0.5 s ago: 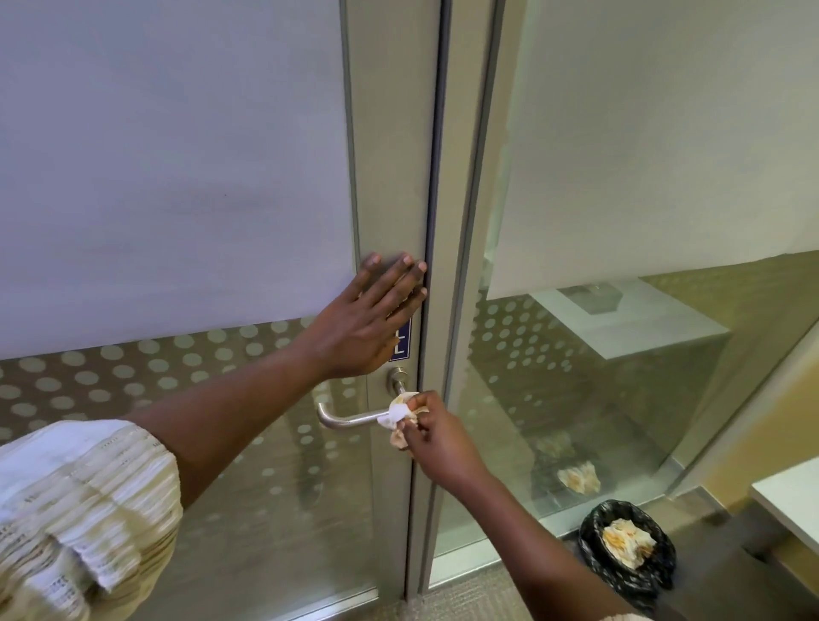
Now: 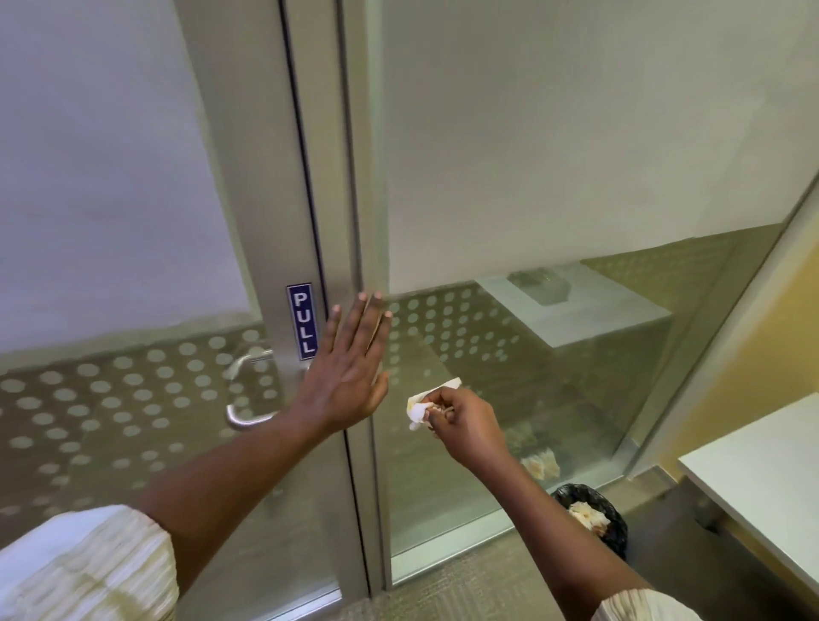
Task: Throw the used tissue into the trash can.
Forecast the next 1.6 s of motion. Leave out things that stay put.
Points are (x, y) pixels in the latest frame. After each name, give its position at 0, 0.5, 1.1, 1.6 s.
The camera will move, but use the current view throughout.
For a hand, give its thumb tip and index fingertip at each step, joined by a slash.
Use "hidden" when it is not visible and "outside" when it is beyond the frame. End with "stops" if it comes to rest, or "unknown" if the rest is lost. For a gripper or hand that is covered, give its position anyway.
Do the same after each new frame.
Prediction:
crumpled stained white tissue: (426, 406) (568, 413) (647, 393) (618, 450)
left hand: (383, 370)/(380, 307) (514, 400)/(518, 342) (596, 391)/(599, 350) (591, 454)/(592, 419)
right hand: (430, 414)/(423, 410) (575, 416)/(580, 403) (658, 398)/(655, 390) (630, 450)/(626, 448)

